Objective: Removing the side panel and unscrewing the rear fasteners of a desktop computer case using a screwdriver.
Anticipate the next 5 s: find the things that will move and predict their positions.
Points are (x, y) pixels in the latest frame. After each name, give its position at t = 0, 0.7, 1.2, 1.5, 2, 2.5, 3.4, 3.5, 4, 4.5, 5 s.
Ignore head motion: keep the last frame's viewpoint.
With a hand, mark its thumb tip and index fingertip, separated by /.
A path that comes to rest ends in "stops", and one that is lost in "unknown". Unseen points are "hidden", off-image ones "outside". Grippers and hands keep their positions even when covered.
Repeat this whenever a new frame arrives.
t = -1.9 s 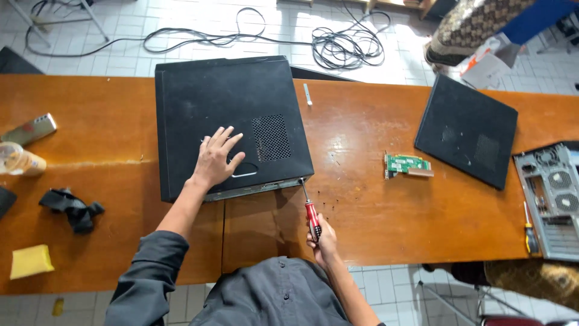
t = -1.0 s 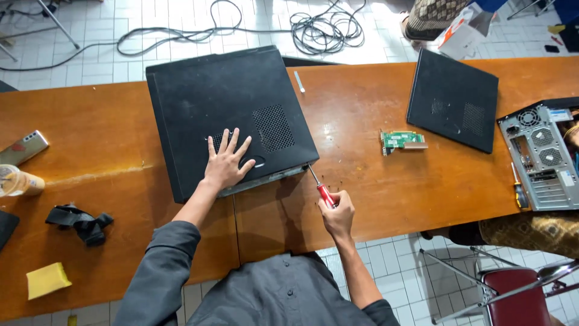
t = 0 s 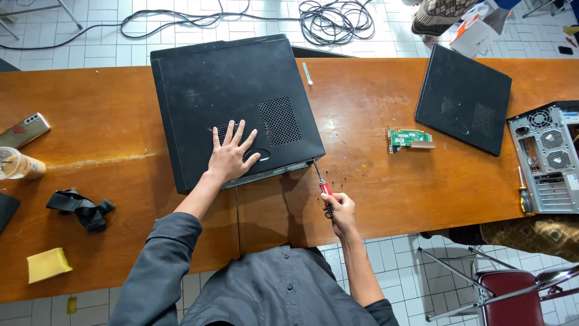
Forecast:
red-handled screwdriver: (325, 188) (327, 191) (327, 191) (327, 192) (327, 192) (326, 192) (353, 189) (347, 183) (329, 192) (324, 196) (319, 199)
left hand: (260, 155)/(257, 133) (260, 156)/(257, 133) (260, 156)/(257, 133) (260, 156)/(256, 133) (260, 156)/(256, 133) (260, 156)/(257, 133) (198, 161)/(170, 143) (198, 161)/(170, 143) (199, 162)/(170, 144) (200, 160)/(171, 142) (200, 165)/(173, 150)
right hand: (321, 194)/(328, 197) (323, 196)/(333, 196) (322, 197)/(333, 195) (320, 197)/(331, 195) (321, 196)/(330, 195) (319, 195)/(328, 194) (341, 190)/(342, 186) (336, 184)/(339, 179) (324, 197)/(325, 193) (317, 199)/(322, 196) (317, 200)/(321, 201)

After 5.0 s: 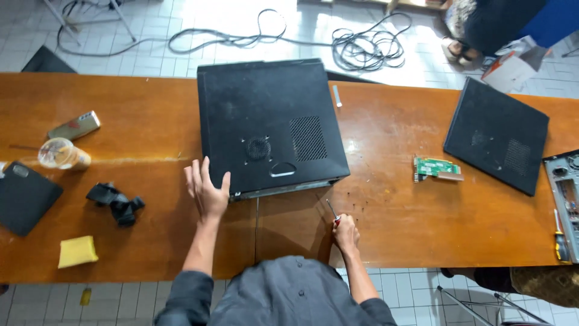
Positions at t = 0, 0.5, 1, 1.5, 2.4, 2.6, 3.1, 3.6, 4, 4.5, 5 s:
red-handled screwdriver: (337, 220) (308, 235) (280, 238) (271, 245) (252, 236) (252, 234) (246, 233) (238, 235) (233, 237) stops
left hand: (229, 174)/(207, 158) (287, 239)/(291, 236) (263, 237)/(264, 235) (254, 217)/(254, 214) (234, 205)/(236, 205) (236, 202)/(237, 204) (234, 199)/(234, 200) (233, 198)/(234, 197) (232, 207)/(240, 202) (233, 208)/(235, 204) (234, 208)/(233, 206)
right hand: (335, 221)/(339, 223) (290, 234)/(291, 236) (265, 236)/(268, 237) (268, 249)/(270, 229) (250, 244)/(250, 227) (250, 242)/(253, 226) (242, 238)/(249, 228) (229, 238)/(237, 231) (229, 235)/(230, 232) (226, 251)/(234, 240) (225, 251)/(227, 243)

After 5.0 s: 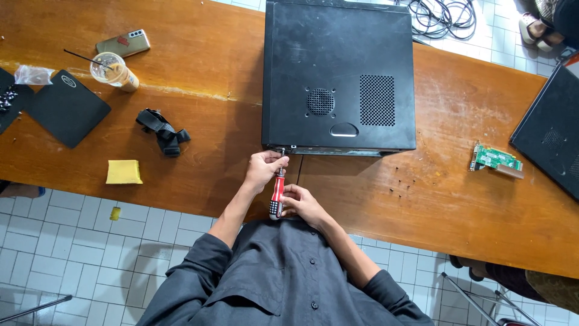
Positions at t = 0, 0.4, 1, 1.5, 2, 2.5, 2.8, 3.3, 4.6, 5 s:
left hand: (288, 158)/(285, 156) (284, 152)/(287, 150) (287, 154)/(286, 152) (290, 161)/(291, 159) (288, 164)/(294, 162) (294, 166)/(296, 165) (287, 179)/(294, 173) (289, 178)/(281, 173) (286, 177)/(291, 169) (288, 176)/(291, 167)
right hand: (275, 199)/(276, 192) (279, 196)/(278, 187) (276, 198)/(283, 186) (280, 193)/(284, 188) (282, 192)/(282, 182) (282, 194)/(282, 193) (281, 190)/(277, 193) (278, 200)/(285, 192) stops

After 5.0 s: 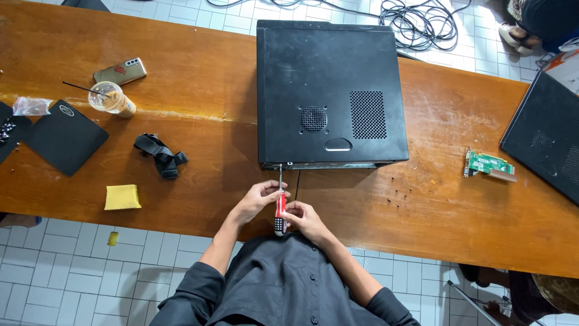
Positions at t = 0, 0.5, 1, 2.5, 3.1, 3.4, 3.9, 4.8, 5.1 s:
left hand: (286, 193)/(288, 184) (286, 195)/(285, 183) (286, 198)/(287, 184) (283, 193)/(280, 184) (281, 195)/(287, 187) (274, 180)/(276, 185) (282, 127)/(265, 106) stops

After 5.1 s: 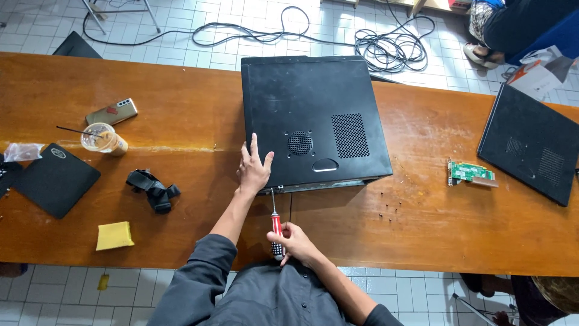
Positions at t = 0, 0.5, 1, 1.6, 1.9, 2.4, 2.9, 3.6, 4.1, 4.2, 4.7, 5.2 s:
red-handled screwdriver: (276, 225) (274, 226) (277, 226) (277, 226) (278, 225) (279, 224) (275, 226) (304, 227) (431, 223) (435, 223) (428, 219) (432, 214)
left hand: (271, 153)/(254, 135) (271, 153)/(253, 135) (271, 153)/(263, 137) (271, 153)/(263, 136) (271, 153)/(263, 136) (271, 153)/(263, 136) (270, 153)/(262, 136) (277, 155)/(264, 136) (276, 156)/(246, 144) (275, 153)/(246, 142) (272, 154)/(252, 143) (260, 161)/(249, 146)
right hand: (267, 234)/(273, 233) (272, 235)/(273, 238) (267, 236)/(282, 236) (268, 235)/(276, 233) (276, 228)/(275, 233) (268, 229)/(278, 231) (269, 228)/(274, 232) (301, 236)/(305, 232) (423, 225)/(430, 225) (427, 224)/(434, 226) (424, 202)/(439, 201) (376, 145)/(378, 140)

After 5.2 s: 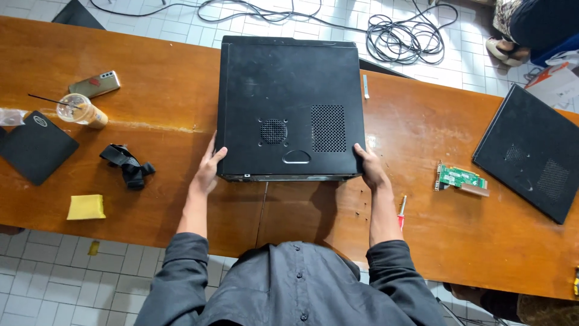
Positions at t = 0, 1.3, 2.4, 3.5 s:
closed black desktop computer case: (290, 109) (282, 116) (262, 97) (319, 89)
left hand: (225, 146)/(217, 129) (213, 131)/(221, 135) (183, 113)/(177, 123) (247, 138)/(272, 129)
right hand: (351, 140)/(357, 135) (343, 141)/(340, 142) (336, 150)/(331, 155) (342, 152)/(344, 134)

